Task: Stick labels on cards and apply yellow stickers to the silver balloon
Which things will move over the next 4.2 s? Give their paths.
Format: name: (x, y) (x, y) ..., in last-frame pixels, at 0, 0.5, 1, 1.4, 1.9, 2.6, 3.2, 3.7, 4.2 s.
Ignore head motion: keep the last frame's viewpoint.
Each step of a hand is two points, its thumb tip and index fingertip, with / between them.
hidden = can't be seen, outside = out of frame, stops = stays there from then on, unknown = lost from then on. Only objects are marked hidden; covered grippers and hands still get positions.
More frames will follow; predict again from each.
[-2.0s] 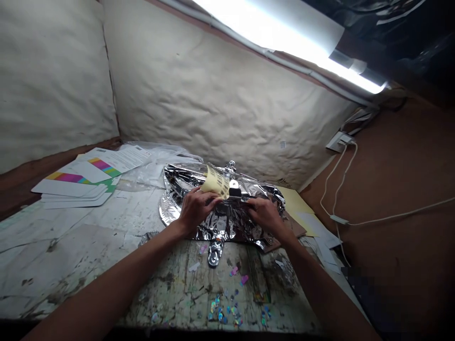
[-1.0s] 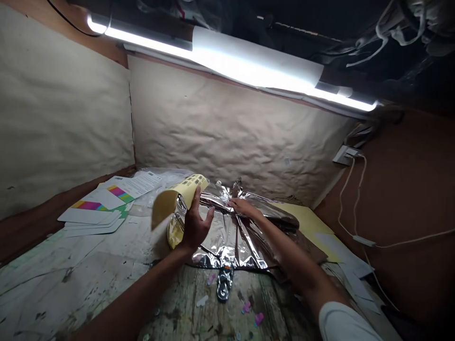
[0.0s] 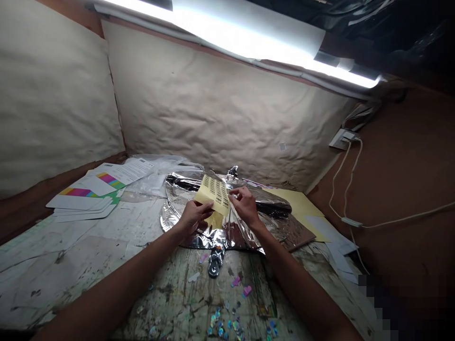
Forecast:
yellow sticker sheet: (213, 194) (207, 191) (207, 179) (210, 194) (214, 193) (211, 194) (208, 193) (209, 194) (196, 184)
left hand: (215, 202)/(213, 201) (218, 204)/(216, 202) (219, 205)/(218, 202) (208, 197)/(198, 182) (208, 199)/(218, 200) (217, 201)/(219, 202) (210, 202)/(212, 200) (210, 202)/(212, 200) (200, 191)/(201, 184)
right hand: (228, 197)/(228, 191) (219, 202)/(216, 202) (221, 202)/(218, 202) (227, 195)/(228, 196) (224, 202)/(218, 201) (220, 198)/(220, 199) (220, 236)/(226, 238) (222, 237)/(221, 233) (223, 248)/(217, 248)

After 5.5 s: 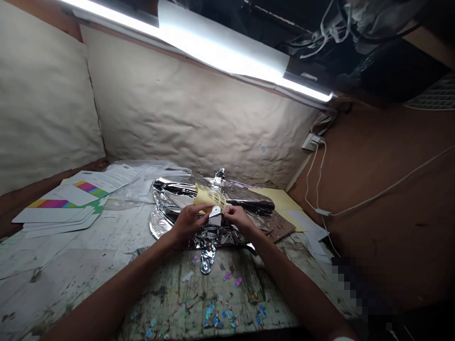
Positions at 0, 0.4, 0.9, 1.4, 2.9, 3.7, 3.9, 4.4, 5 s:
yellow sticker sheet: (209, 196) (202, 193) (189, 189) (171, 181) (198, 190) (191, 194) (189, 195) (190, 195) (195, 189)
silver foil balloon: (217, 223) (217, 219) (213, 214) (215, 191) (222, 188) stops
left hand: (210, 216)/(215, 208) (208, 223)/(212, 210) (199, 209)/(203, 207) (191, 208)/(186, 188) (207, 203)/(206, 204) stops
right hand: (221, 215)/(227, 218) (224, 204)/(228, 212) (222, 207)/(224, 203) (242, 188)/(235, 185) (214, 195)/(214, 199) (209, 202)/(207, 201) (210, 201)/(208, 202) stops

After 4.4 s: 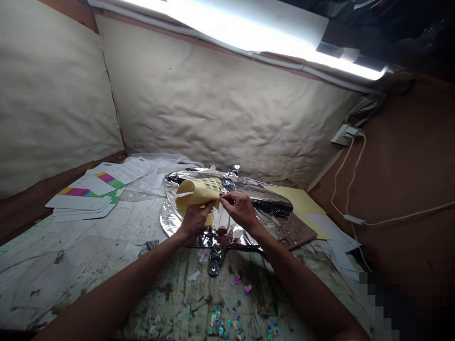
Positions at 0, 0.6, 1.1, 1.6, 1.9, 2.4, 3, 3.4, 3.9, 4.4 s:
yellow sticker sheet: (199, 191) (205, 185) (197, 189) (202, 182) (203, 179) (211, 194) (201, 193) (201, 194) (202, 194) (194, 184)
left hand: (216, 202)/(215, 199) (216, 200)/(216, 200) (219, 204)/(218, 200) (211, 197)/(202, 187) (209, 198)/(211, 189) (215, 197)/(216, 202) (212, 201)/(210, 193) (211, 204)/(209, 196) (211, 204)/(210, 196) (202, 195)/(201, 187)
right hand: (221, 200)/(218, 200) (222, 197)/(221, 198) (221, 204)/(216, 203) (228, 195)/(226, 196) (235, 188)/(232, 188) (228, 199)/(222, 194) (222, 222)/(226, 224) (222, 235)/(224, 238) (226, 234)/(224, 223) (223, 240)/(224, 242)

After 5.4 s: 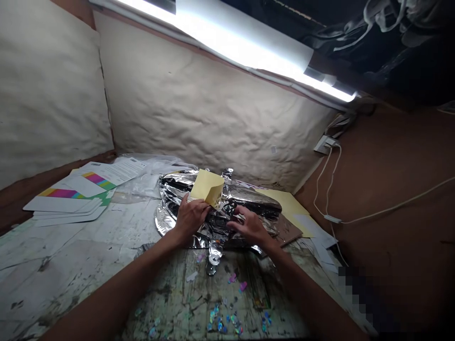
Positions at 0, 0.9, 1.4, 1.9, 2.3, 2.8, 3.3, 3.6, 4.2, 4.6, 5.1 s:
yellow sticker sheet: (208, 187) (194, 184) (204, 182) (202, 188) (199, 193) (199, 185) (206, 190) (204, 189) stops
silver foil balloon: (220, 215) (224, 185) (229, 186) stops
left hand: (211, 208)/(212, 210) (215, 206)/(208, 184) (206, 197)/(198, 195) (212, 201)/(208, 198) (212, 201)/(209, 196) (209, 197)/(200, 191) (207, 194)/(212, 199) (209, 195)/(211, 198) (207, 200)/(205, 196) stops
right hand: (229, 223)/(229, 213) (231, 182)/(231, 182) (221, 190)/(221, 194) (221, 192)/(222, 192) (214, 200)/(210, 200) (223, 190)/(222, 192) (221, 199)/(217, 198) (219, 199)/(216, 195) (219, 224)/(223, 226) (218, 235)/(222, 238) (224, 235)/(222, 228)

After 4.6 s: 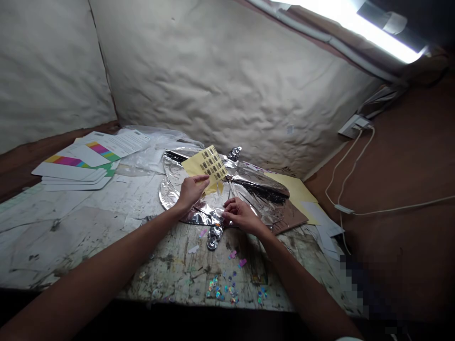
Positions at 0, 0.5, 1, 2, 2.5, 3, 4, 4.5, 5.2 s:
yellow sticker sheet: (205, 166) (206, 166) (202, 161) (223, 168) (224, 178) (224, 173) (213, 169) (218, 171) (222, 166)
silver foil balloon: (220, 203) (220, 203) (219, 202) (224, 204) (235, 167) (235, 157) (242, 168) stops
left hand: (211, 180)/(210, 176) (211, 180)/(210, 176) (211, 176)/(211, 168) (224, 199)/(224, 203) (224, 202)/(222, 207) (215, 179)/(214, 182) (220, 181)/(215, 173) (221, 185)/(216, 173) (212, 183)/(222, 177)
right hand: (222, 214)/(226, 217) (228, 214)/(226, 208) (225, 214)/(226, 215) (234, 195)/(236, 200) (247, 156)/(248, 160) (239, 153)/(238, 156) (222, 183)/(218, 180) stops

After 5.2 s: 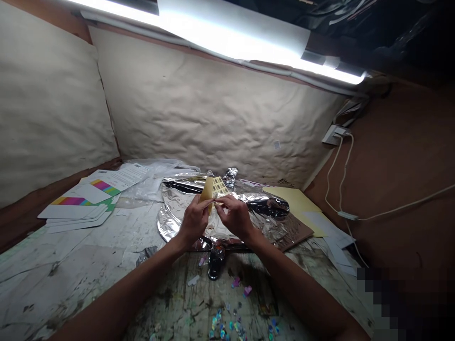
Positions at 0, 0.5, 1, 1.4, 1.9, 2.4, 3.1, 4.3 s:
yellow sticker sheet: (215, 189) (218, 189) (218, 191) (219, 192) (218, 192) (200, 183) (170, 173) (214, 200)
silver foil balloon: (220, 227) (220, 227) (220, 227) (220, 227) (220, 227) (214, 225) (221, 192) (234, 184)
left hand: (208, 206)/(216, 199) (207, 210)/(217, 207) (210, 215)/(215, 201) (209, 221)/(216, 204) (209, 220)/(216, 202) (206, 205)/(204, 185) (205, 199)/(186, 176) (207, 196)/(212, 191)
right hand: (218, 205)/(215, 203) (223, 205)/(222, 206) (223, 233)/(228, 235) (221, 236)/(225, 238) (225, 237)/(221, 227) (224, 237)/(225, 239) (231, 185)/(235, 189) (230, 186)/(220, 194)

